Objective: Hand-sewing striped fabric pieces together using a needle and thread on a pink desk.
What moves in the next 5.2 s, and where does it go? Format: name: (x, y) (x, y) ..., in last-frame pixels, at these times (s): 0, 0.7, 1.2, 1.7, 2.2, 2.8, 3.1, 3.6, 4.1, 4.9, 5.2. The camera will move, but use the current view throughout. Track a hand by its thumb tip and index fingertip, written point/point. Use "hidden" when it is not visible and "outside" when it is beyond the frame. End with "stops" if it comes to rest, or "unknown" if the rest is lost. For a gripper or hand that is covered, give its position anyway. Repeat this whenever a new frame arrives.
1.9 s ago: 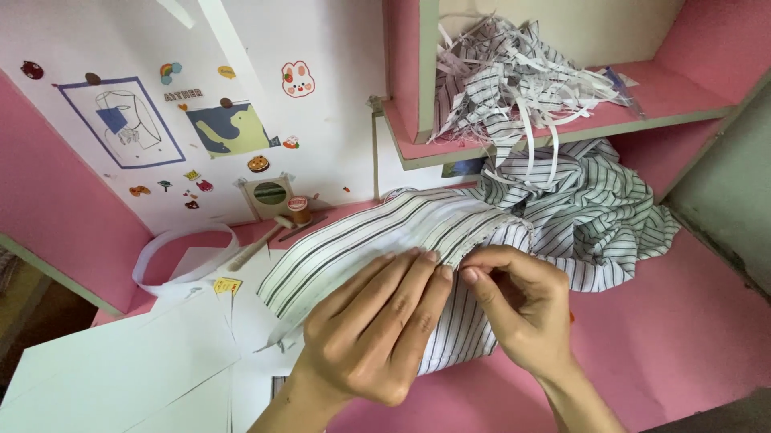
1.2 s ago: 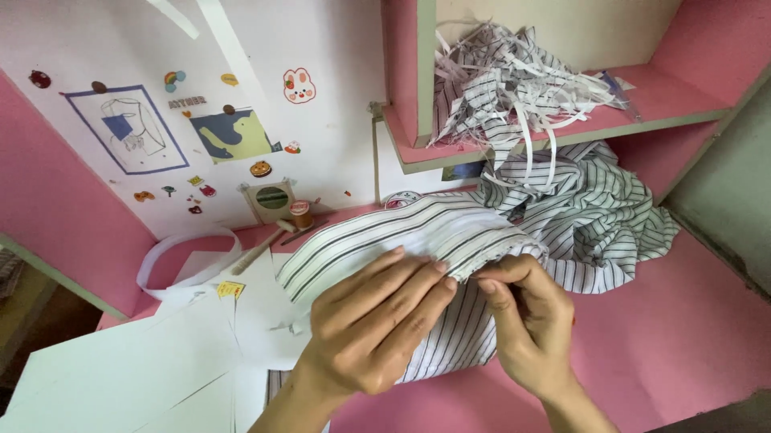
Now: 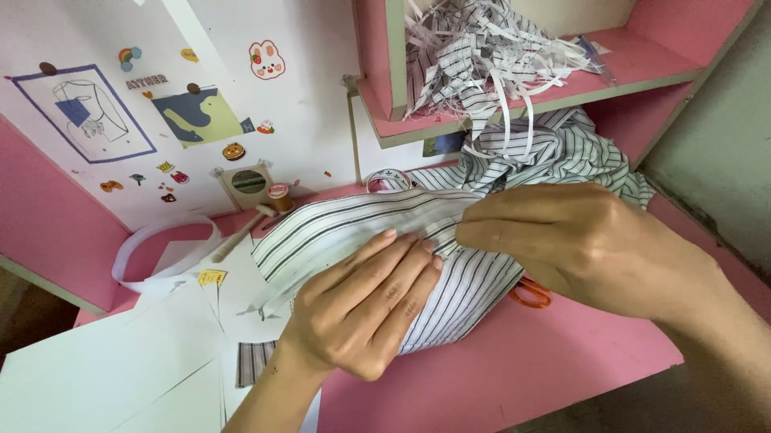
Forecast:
striped fabric piece with curved seam: (404, 259) (404, 258) (402, 260) (415, 278) (412, 288) (413, 303) (411, 303) (376, 302) (345, 315) (374, 314) (374, 320)
sewing needle with white thread: (455, 242) (454, 246) (443, 250) (429, 248) (429, 240) (424, 247) (419, 237) (489, 116) (490, 192) (368, 219) (362, 217)
left hand: (430, 272)/(439, 261) (429, 274)/(441, 261) (424, 283)/(442, 260) (416, 248)/(418, 255) (411, 247)/(414, 252) (407, 255)/(412, 252) (399, 248)/(407, 238) (353, 240)/(355, 224) (310, 252)/(311, 240) (368, 225)/(376, 211) (367, 223)/(372, 208)
right hand: (495, 242)/(466, 234) (501, 239)/(466, 236) (491, 248)/(455, 249) (458, 241)/(431, 237) (433, 224)/(420, 218) (425, 232)/(423, 234) (420, 233)/(416, 232) (514, 150)/(490, 126) (495, 202)/(492, 197) (377, 223)/(371, 216) (382, 223)/(360, 232)

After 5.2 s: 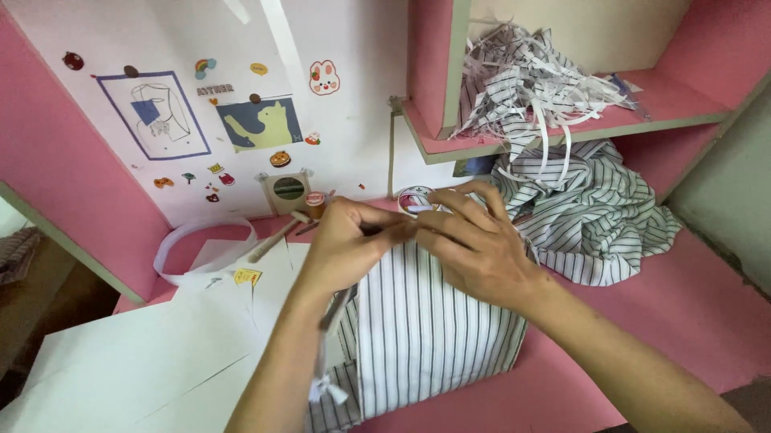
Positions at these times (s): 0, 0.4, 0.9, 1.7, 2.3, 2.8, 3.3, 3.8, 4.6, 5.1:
striped fabric piece with curved seam: (422, 319) (415, 295) (418, 279) (407, 323) (479, 415) (530, 421) (535, 427) outside (546, 427) (452, 367)
sewing needle with white thread: (416, 221) (474, 263) (543, 302) (510, 340) (465, 392) outside outside outside (486, 413) (588, 357)
left hand: (420, 227)/(424, 214) (384, 208)/(387, 199) (367, 205)/(369, 192) (341, 262)/(337, 240) (438, 407)/(464, 399) outside outside outside outside (376, 370)/(367, 337)
right hand: (433, 229)/(414, 235) (489, 266)/(478, 270) (556, 318)/(549, 315) (662, 323)/(677, 311) (467, 394)/(460, 390) outside outside outside (495, 430)/(483, 432) (594, 374)/(589, 353)

